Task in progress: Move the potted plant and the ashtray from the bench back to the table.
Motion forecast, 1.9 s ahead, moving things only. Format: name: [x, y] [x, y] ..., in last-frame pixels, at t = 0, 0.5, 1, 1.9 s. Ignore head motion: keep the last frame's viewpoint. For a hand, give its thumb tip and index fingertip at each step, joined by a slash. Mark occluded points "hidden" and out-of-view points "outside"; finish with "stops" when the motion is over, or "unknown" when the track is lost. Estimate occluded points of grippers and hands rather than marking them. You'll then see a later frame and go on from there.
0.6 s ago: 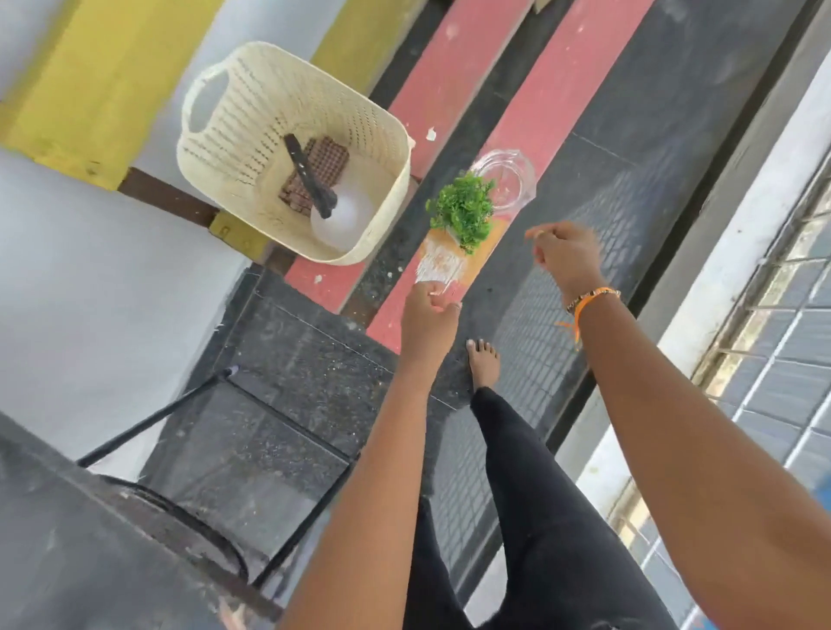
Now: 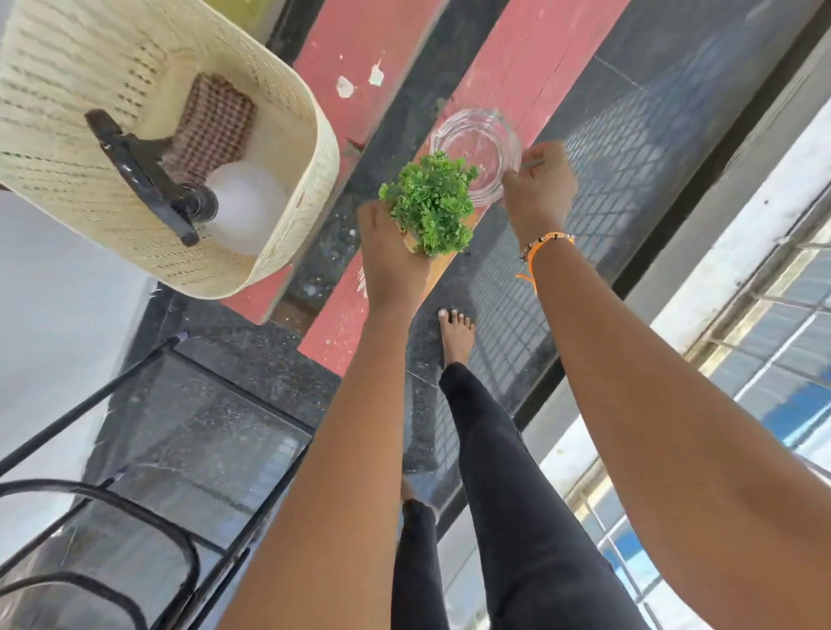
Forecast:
small green potted plant: [428, 204] [391, 246] outside outside
clear glass ashtray: [475, 156] [468, 203] [273, 542] outside
left hand: [441, 246]/[406, 206] [423, 266]/[385, 240] outside outside
right hand: [513, 178]/[517, 161] [495, 220]/[514, 216] [330, 541]/[358, 568] outside

